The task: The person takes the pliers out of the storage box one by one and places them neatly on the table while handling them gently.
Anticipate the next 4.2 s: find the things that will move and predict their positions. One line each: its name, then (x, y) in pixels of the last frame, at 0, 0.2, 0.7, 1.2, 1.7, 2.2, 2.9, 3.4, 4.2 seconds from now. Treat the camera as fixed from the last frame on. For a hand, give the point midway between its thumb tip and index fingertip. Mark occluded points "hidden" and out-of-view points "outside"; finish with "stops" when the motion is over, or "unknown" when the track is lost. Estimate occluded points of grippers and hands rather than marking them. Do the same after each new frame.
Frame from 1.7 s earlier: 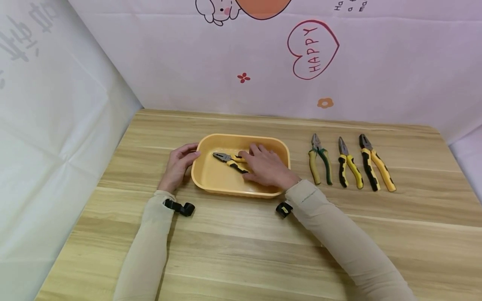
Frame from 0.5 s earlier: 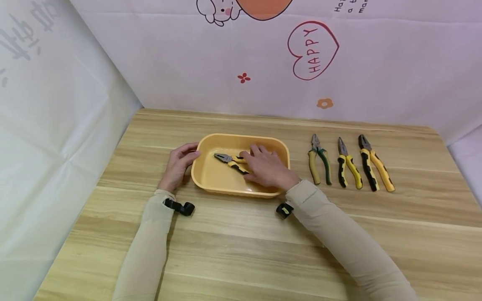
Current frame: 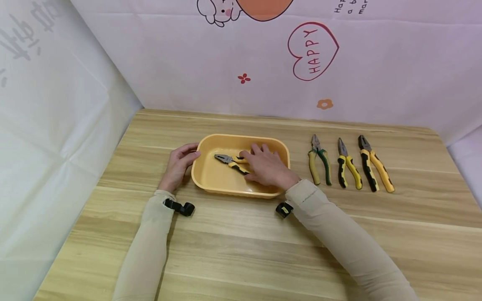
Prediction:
yellow and black combination pliers: (237, 164) (238, 164) (238, 163) (240, 158) (242, 155) (244, 154) (238, 165) stops
right hand: (246, 167) (246, 166) (247, 166) (250, 163) (253, 161) (255, 160) (249, 170) stops

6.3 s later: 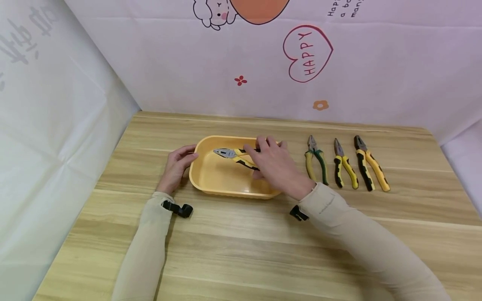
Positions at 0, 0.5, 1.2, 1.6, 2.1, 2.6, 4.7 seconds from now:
yellow and black combination pliers: (240, 156) (252, 149) (286, 146) (311, 144) (340, 146) (370, 149) (394, 164)
right hand: (252, 163) (265, 156) (297, 156) (321, 154) (350, 157) (378, 158) (402, 167)

